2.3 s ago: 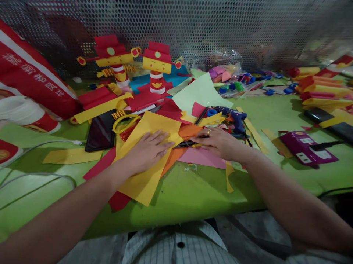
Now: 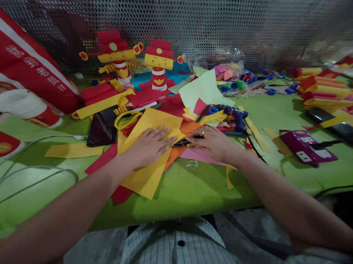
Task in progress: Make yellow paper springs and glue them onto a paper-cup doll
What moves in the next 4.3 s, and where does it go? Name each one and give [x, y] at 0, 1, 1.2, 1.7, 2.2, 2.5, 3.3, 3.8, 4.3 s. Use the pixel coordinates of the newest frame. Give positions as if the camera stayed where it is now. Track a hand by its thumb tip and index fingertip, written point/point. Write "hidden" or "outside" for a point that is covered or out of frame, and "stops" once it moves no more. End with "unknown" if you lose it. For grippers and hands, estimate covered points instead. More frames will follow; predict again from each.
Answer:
yellow paper sheet: hidden [151, 152] [151, 152] [151, 151] [151, 151] [152, 151] [157, 147] [161, 144] [160, 144]
right hand: [194, 144]/[184, 140] [196, 142]/[185, 141] [196, 143]/[185, 141] [194, 146]/[183, 142] [194, 150]/[184, 143] [194, 149]/[184, 143] [200, 143]/[187, 141] stops

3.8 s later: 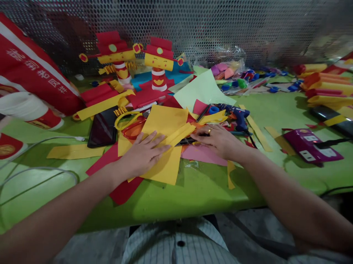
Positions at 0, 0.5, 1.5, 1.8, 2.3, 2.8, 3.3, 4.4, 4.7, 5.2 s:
black utility knife: [189, 139] [188, 142] [186, 145] [186, 145] [186, 146] [185, 146] [188, 139] [186, 142] [186, 143] [186, 145]
yellow paper sheet: [161, 144] [160, 144] [161, 144] [161, 144] [163, 145] [162, 144] [166, 135] stops
long yellow paper strip: [175, 137] [175, 138] [175, 139] [175, 139] [176, 138] [176, 139] [180, 129] [175, 136] stops
right hand: [200, 140]/[189, 139] [202, 141]/[188, 140] [198, 144]/[185, 143] [193, 150]/[184, 144] [195, 148]/[185, 144] [194, 150]/[185, 144] [199, 140]/[187, 138] [198, 141]/[186, 140] stops

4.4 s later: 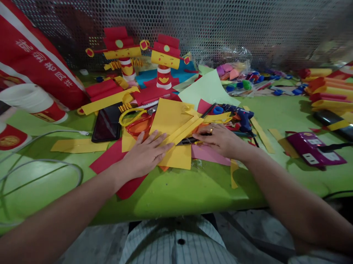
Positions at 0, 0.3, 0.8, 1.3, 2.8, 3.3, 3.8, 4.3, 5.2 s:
black utility knife: [190, 140] [190, 141] [189, 143] [188, 145] [188, 142] [187, 143] [186, 145] [184, 147] [184, 148]
right hand: [202, 139]/[190, 138] [203, 140]/[190, 139] [203, 141]/[189, 141] [202, 143]/[190, 143] [200, 141]/[187, 140] [200, 142]/[187, 142] [198, 147]/[186, 142] [194, 151]/[185, 144] [193, 153]/[184, 145]

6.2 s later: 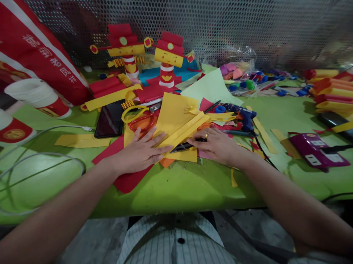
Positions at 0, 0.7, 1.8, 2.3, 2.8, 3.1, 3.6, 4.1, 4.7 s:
black utility knife: [185, 146] [188, 139] [185, 143] [185, 144] [184, 145] [183, 146] [182, 147] [183, 149] [215, 90]
left hand: [162, 155]/[172, 148] [167, 154]/[172, 142] [165, 151]/[173, 141] [162, 148]/[173, 141] [162, 150]/[173, 140] [162, 149]/[173, 140] [162, 149]/[172, 141] [162, 149]/[173, 141] [162, 152]/[163, 144]
right hand: [194, 151]/[185, 143] [201, 139]/[187, 137] [198, 142]/[186, 141] [199, 144]/[186, 141] [196, 148]/[185, 142] [195, 149]/[184, 143] [194, 151]/[183, 145] [197, 149]/[184, 144] [221, 98]/[216, 92]

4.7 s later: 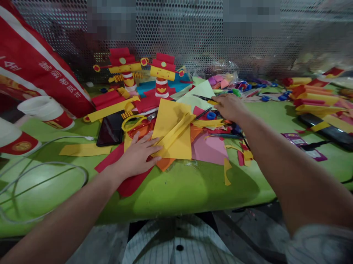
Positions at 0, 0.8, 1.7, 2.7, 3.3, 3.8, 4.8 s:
black utility knife: [206, 99] [177, 107] [186, 104] stops
long yellow paper strip: [174, 133] [171, 136] [165, 139] [168, 119] [168, 129] [170, 132] [149, 116]
long yellow paper strip: hidden hidden hidden [188, 108] [179, 118] [163, 117] [177, 117]
left hand: [160, 157]/[161, 150] [159, 156]/[156, 148] [148, 141]/[146, 143] [131, 106]/[134, 103] [137, 108]/[139, 106] [164, 116]/[167, 122] [169, 124]/[173, 118]
right hand: [211, 106]/[206, 101] [184, 106]/[177, 106] [180, 142]/[177, 137] [191, 133]/[187, 137] [185, 140]/[182, 139] [185, 142]/[176, 134] [176, 146]/[180, 146]

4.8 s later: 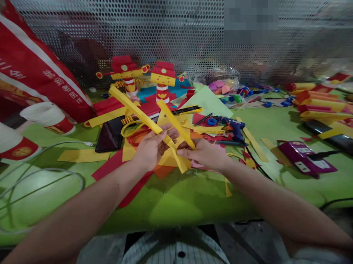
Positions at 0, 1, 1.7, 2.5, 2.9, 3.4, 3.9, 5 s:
long yellow paper strip: [149, 123] [178, 111] [201, 125] [154, 113] [163, 102] [196, 112] [198, 111] [171, 89]
long yellow paper strip: [176, 125] [179, 116] [186, 115] [189, 125] [185, 114] [180, 126] [178, 121] [185, 123]
left hand: [168, 132]/[173, 125] [185, 145]/[183, 147] [188, 153]/[186, 154] [166, 135]/[164, 137] [164, 138]/[162, 137] [175, 138]/[171, 145] [179, 146]/[176, 145] [165, 130]/[179, 130]
right hand: [176, 154]/[180, 154] [178, 147]/[188, 155] [194, 121]/[180, 139] [181, 116]/[178, 117] [189, 130]/[184, 132] [185, 140]/[178, 145] [182, 145]/[178, 149] [180, 139]/[186, 126]

